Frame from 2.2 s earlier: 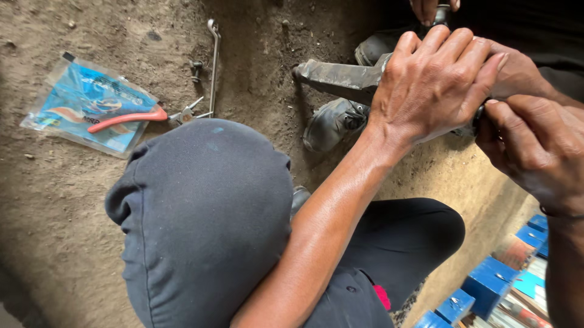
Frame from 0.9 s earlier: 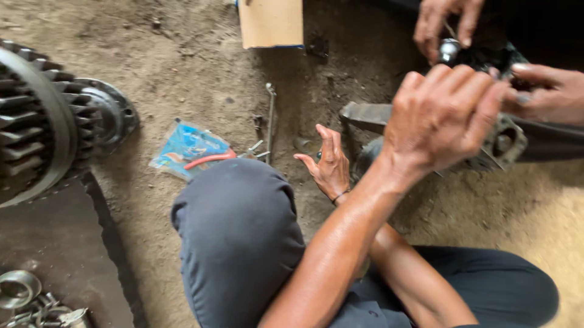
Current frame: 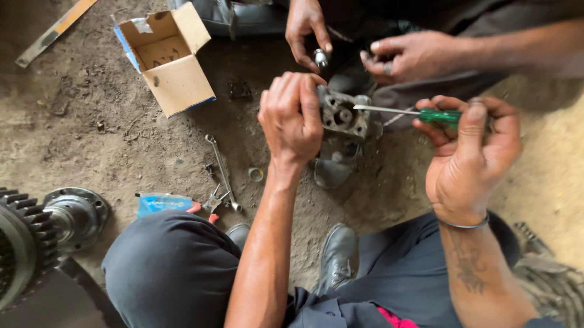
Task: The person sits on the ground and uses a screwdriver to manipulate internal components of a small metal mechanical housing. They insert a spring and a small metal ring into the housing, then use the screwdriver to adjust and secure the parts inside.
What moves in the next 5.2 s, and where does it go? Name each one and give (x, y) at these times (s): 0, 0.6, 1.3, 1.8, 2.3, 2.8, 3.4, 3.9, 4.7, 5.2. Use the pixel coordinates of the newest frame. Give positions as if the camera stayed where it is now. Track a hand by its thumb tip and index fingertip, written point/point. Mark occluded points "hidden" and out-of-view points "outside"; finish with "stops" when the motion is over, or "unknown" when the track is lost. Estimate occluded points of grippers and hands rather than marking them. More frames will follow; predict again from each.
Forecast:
grey metal valve housing: (339, 117) (345, 120) (346, 123) (347, 123) (344, 126) (337, 123) (339, 124) (329, 127) (331, 137) (339, 148)
green-handled screwdriver: (422, 115) (409, 158) (418, 166) (420, 168) (404, 148) (402, 155) (401, 154) (403, 157) (383, 157) (375, 158)
left hand: (309, 77)/(319, 83) (311, 82)/(321, 84) (318, 86)/(322, 92) (318, 80)/(326, 90) (323, 82)/(329, 90) (316, 74)/(324, 85) (317, 76)/(325, 88) (311, 71)/(320, 87) (320, 78)/(324, 99) (333, 88)/(337, 113)
right hand: (476, 107)/(471, 109) (416, 177)/(418, 159) (412, 171)/(414, 156) (412, 175)/(417, 162) (404, 169)/(408, 155) (404, 179)/(410, 162) (399, 186)/(409, 164) (408, 185)/(412, 165) (389, 191)/(391, 166) (384, 194)/(384, 169)

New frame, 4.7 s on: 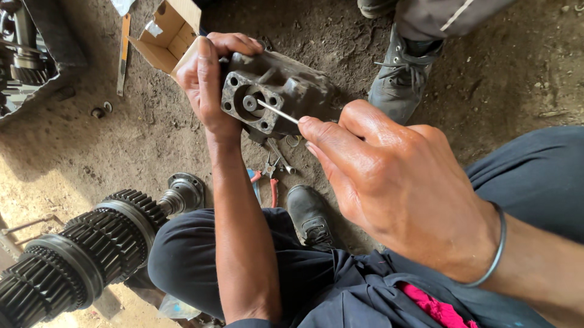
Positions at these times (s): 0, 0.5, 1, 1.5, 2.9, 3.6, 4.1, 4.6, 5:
grey metal valve housing: (272, 95) (282, 105) (284, 99) (290, 102) (288, 107) (255, 133) (261, 109) (256, 75) (240, 55)
green-handled screwdriver: (288, 118) (288, 118) (300, 123) (300, 121) (307, 118) (319, 108) (309, 94) (269, 107) (251, 118)
left hand: (200, 45)/(244, 53) (223, 46)/(267, 61) (227, 38)/(267, 56) (247, 44)/(281, 68) (249, 47)/(282, 72) (218, 59)/(254, 74) (187, 44)/(236, 45) (167, 28)/(214, 23) (160, 24)/(202, 19)
right hand: (314, 157)/(308, 123) (318, 159)/(307, 128) (333, 168)/(322, 128) (330, 162)/(319, 124) (354, 148)/(331, 118) (357, 112)/(319, 97) (332, 107)/(311, 92) (282, 121)/(269, 99) (268, 137)/(259, 117)

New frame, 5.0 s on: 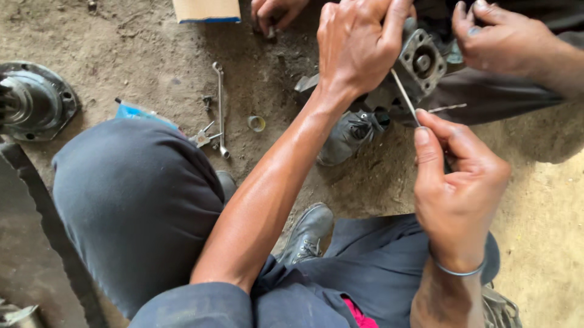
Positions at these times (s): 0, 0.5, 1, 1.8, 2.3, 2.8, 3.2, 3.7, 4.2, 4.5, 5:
grey metal valve housing: (406, 71) (410, 76) (410, 70) (404, 48) (405, 55) (405, 52) (406, 47) (405, 47) (408, 50) (408, 47) (397, 43)
green-handled screwdriver: (415, 117) (433, 125) (411, 135) (407, 118) (460, 158) (450, 114) (451, 118) (410, 108) (407, 111) (407, 110) (463, 170)
left hand: outside/(404, 25) (407, 1)/(403, 28) (405, 15)/(389, 35) (395, 9)/(383, 26) (389, 6)/(377, 31) (388, 3)/(374, 24) (394, 1)/(381, 24) (400, 3)/(383, 25) (403, 8)/(383, 27) (402, 8)/(383, 26) (382, 0)/(371, 15)
right hand: (422, 139)/(422, 122) (433, 140)/(435, 121) (408, 125)/(405, 108) (416, 95)/(400, 106) (469, 128)/(455, 136) (435, 116)/(447, 107) (439, 124)/(451, 92) (412, 86)/(403, 86) (411, 92)/(398, 92) (413, 91)/(400, 88) (473, 157)/(467, 145)

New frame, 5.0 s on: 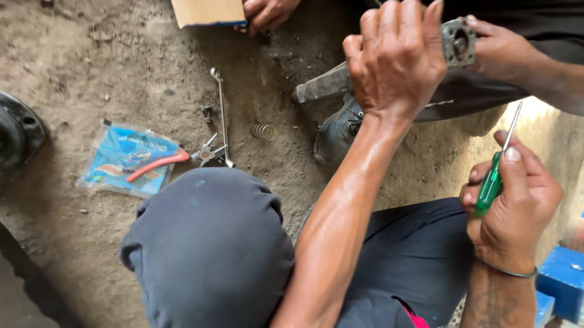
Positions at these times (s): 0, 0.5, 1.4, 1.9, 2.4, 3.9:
grey metal valve housing: (447, 47) (344, 53) (343, 48) (340, 51) (346, 55) (425, 98)
green-handled screwdriver: (498, 159) (447, 117) (468, 105) (462, 91) (453, 99) (504, 108)
left hand: (438, 5)/(416, 17) outside/(406, 25) (427, 1)/(418, 5) outside/(407, 13) outside/(410, 14) (420, 55)/(410, 60)
right hand: (511, 148)/(496, 137) (460, 110)/(442, 106) (472, 97)/(459, 69) (468, 89)/(451, 76) (459, 81)/(438, 79) (494, 89)/(493, 81)

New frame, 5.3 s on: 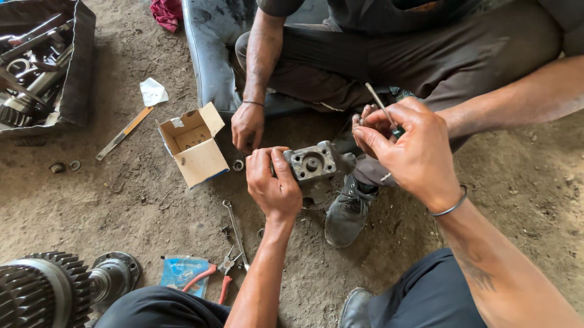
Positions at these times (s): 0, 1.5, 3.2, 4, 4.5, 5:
grey metal valve housing: (310, 166) (317, 161) (309, 190) stops
green-handled screwdriver: (391, 120) (439, 161) hidden (436, 222) (442, 221) (396, 231)
small thin metal ring: hidden (390, 159) hidden (376, 238) (366, 248) (355, 258)
left hand: (276, 151)/(283, 152) (298, 134)/(279, 116) outside/(188, 324) (347, 260)/(349, 250) (344, 283)/(334, 227) (358, 291)/(359, 249)
right hand: (361, 130)/(368, 118) (411, 156)/(401, 159) unknown

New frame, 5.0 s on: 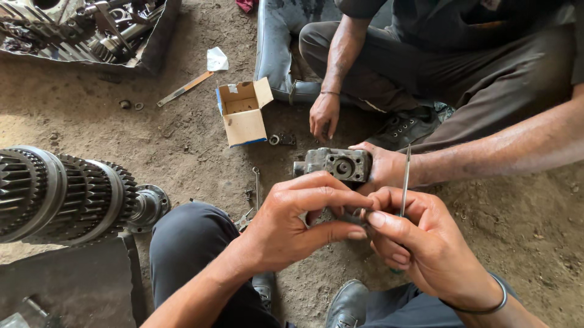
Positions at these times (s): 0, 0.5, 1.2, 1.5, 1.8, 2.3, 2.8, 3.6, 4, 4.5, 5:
green-handled screwdriver: (403, 205) (404, 217) (409, 218) hidden hidden hidden hidden hidden hidden hidden hidden
small thin metal ring: (361, 215) (355, 234) (362, 230) hidden hidden hidden hidden hidden hidden hidden hidden
left hand: (357, 237)/(368, 201) (357, 250)/(363, 217) (350, 250)/(355, 199) (319, 188)/(327, 181) (325, 199)/(333, 190) (333, 206)/(339, 190) (332, 205)/(335, 184) (332, 210)/(335, 185) (332, 211)/(333, 180) (328, 210)/(329, 176) (327, 209)/(325, 173)
right hand: (378, 216)/(369, 217) (371, 231)/(358, 232) (378, 232)/(369, 234) (369, 236)/(360, 222) (343, 205)/(331, 185) (347, 207)/(334, 183) (347, 209)/(336, 180) (344, 207)/(334, 185) (345, 204)/(335, 184) (345, 206)/(334, 185) (354, 213)/(338, 192)

